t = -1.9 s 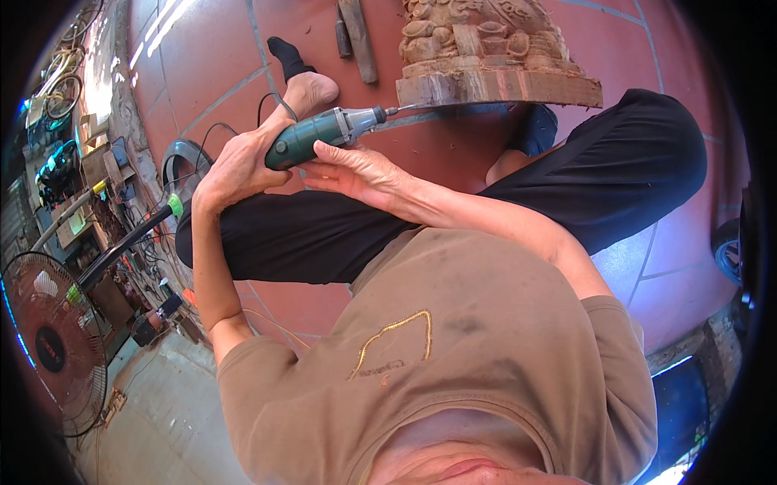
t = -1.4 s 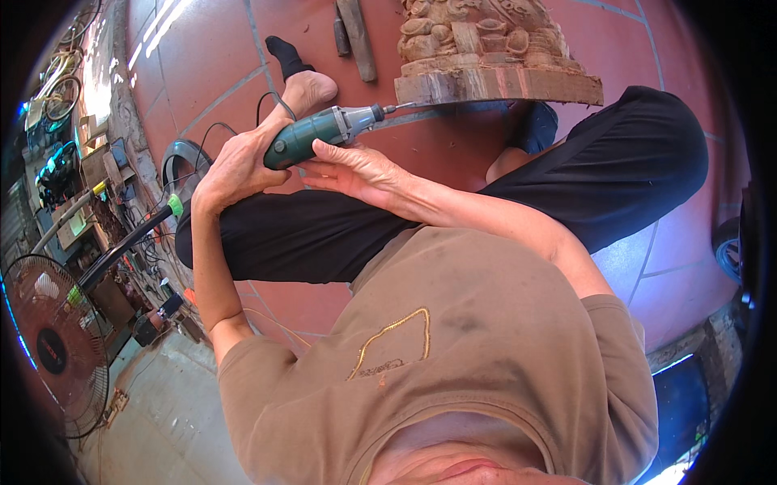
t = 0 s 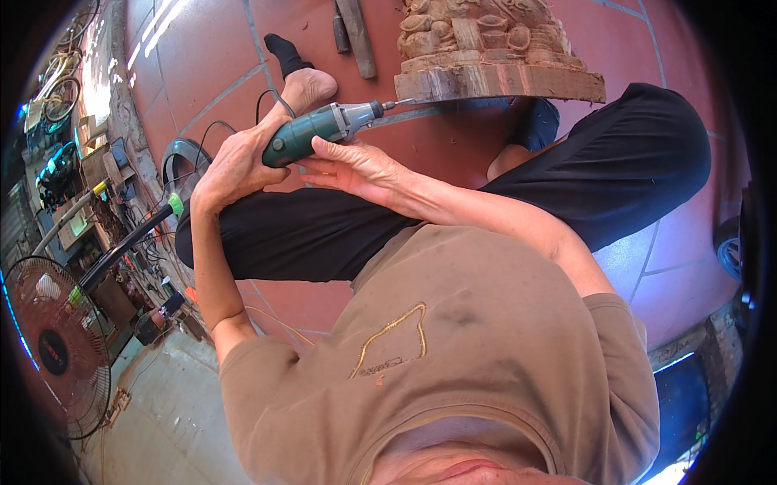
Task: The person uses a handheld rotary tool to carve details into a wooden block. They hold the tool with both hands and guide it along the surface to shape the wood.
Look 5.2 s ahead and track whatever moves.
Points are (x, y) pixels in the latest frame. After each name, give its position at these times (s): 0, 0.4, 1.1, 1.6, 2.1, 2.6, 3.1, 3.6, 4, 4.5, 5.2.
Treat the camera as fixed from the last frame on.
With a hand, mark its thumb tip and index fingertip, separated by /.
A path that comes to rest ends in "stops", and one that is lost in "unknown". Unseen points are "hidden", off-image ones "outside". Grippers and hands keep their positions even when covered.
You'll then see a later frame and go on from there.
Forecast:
green rotary tool: (319, 129) (319, 129) (317, 128) (318, 125) (317, 122) (316, 119) (315, 116) (314, 112) (316, 108) (316, 115) (319, 124)
left hand: (280, 170)/(284, 128) (279, 171)/(284, 129) (279, 168)/(283, 130) (279, 166)/(286, 125) (281, 161)/(287, 120) (283, 160)/(288, 118) (282, 156)/(284, 117) (283, 155)/(286, 114) (286, 153)/(285, 114) (285, 157)/(287, 116) (283, 165)/(289, 123)
right hand: (317, 139)/(298, 141) (316, 142)/(299, 141) (316, 139)/(298, 142) (314, 138)/(302, 135) (315, 130)/(298, 133) (312, 130)/(300, 125) (313, 124)/(299, 124) (311, 120)/(300, 118) (311, 119)/(302, 112) (312, 124)/(302, 118) (315, 135)/(302, 133)

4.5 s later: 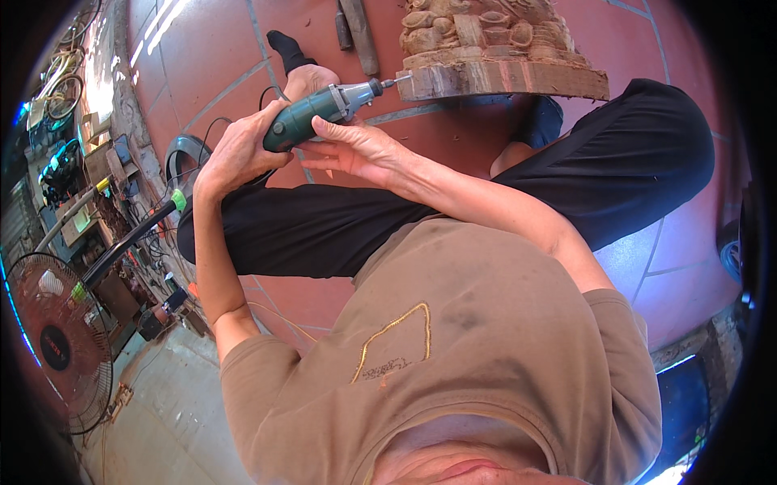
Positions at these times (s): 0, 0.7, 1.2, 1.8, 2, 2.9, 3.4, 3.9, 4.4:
right hand: (314, 121)/(304, 115) (316, 132)/(304, 129) (319, 138)/(305, 132) (318, 135)/(302, 135) (317, 133)/(301, 133) (314, 123)/(301, 122) (312, 117)/(303, 110) (314, 118)/(304, 107) (313, 123)/(305, 113)

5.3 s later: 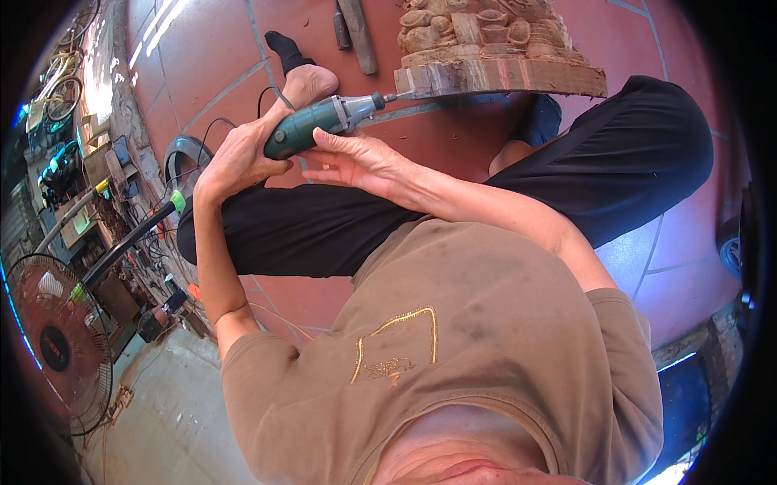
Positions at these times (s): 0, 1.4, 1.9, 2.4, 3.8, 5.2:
right hand: (315, 133)/(303, 131) (315, 124)/(303, 123) (313, 120)/(303, 112) (314, 119)/(304, 110) (315, 127)/(307, 116) (317, 134)/(303, 135)

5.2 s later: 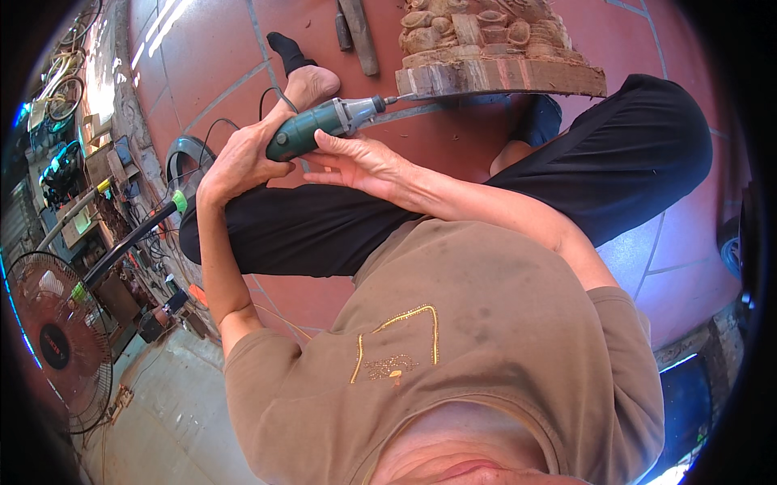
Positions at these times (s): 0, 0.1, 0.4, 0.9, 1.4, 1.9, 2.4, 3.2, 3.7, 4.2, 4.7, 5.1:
green rotary tool: (322, 124) (322, 123) (321, 121) (320, 116) (319, 112) (317, 107) (318, 106) (283, 109) (314, 109) (319, 118) stops
left hand: (286, 166)/(291, 122) (286, 166)/(290, 122) (287, 162)/(291, 120) (288, 155)/(292, 115) (288, 154)/(290, 113) (288, 151)/(288, 110) (288, 149)/(287, 109) (238, 147)/(248, 95) (278, 149)/(284, 105) (281, 159)/(289, 111) stops
right hand: (318, 134)/(304, 134) (318, 133)/(304, 134) (317, 130)/(303, 130) (314, 127)/(305, 118) (313, 121)/(304, 113) (311, 116)/(304, 108) (311, 116)/(304, 105) (270, 121)/(259, 118) (307, 122)/(301, 108) (314, 126)/(302, 120) stops

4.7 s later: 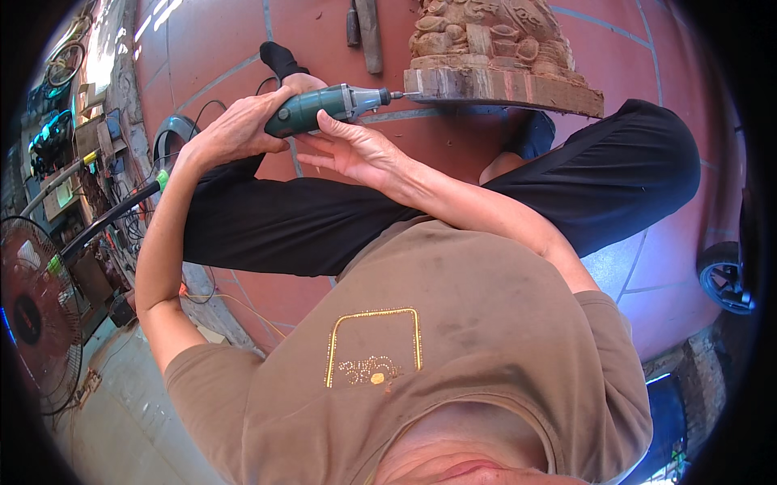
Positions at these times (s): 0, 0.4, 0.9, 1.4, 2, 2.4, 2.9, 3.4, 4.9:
green rotary tool: (324, 107) (325, 105) (324, 101) (324, 93) (322, 90) (323, 89) (322, 94) (320, 91) (323, 101)
left hand: (279, 145)/(294, 97) (279, 143)/(294, 96) (282, 138)/(296, 90) (285, 132)/(303, 82) (286, 129)/(296, 84) (287, 128)/(297, 83) (283, 130)/(292, 87) (283, 130)/(299, 81) (280, 135)/(292, 92)
right hand: (320, 114)/(306, 110) (320, 113)/(308, 109) (320, 108)/(306, 100) (319, 101)/(309, 92) (319, 95)/(305, 92) (319, 96)/(305, 91) (317, 98)/(304, 96) (317, 95)/(301, 94) (319, 109)/(306, 107)

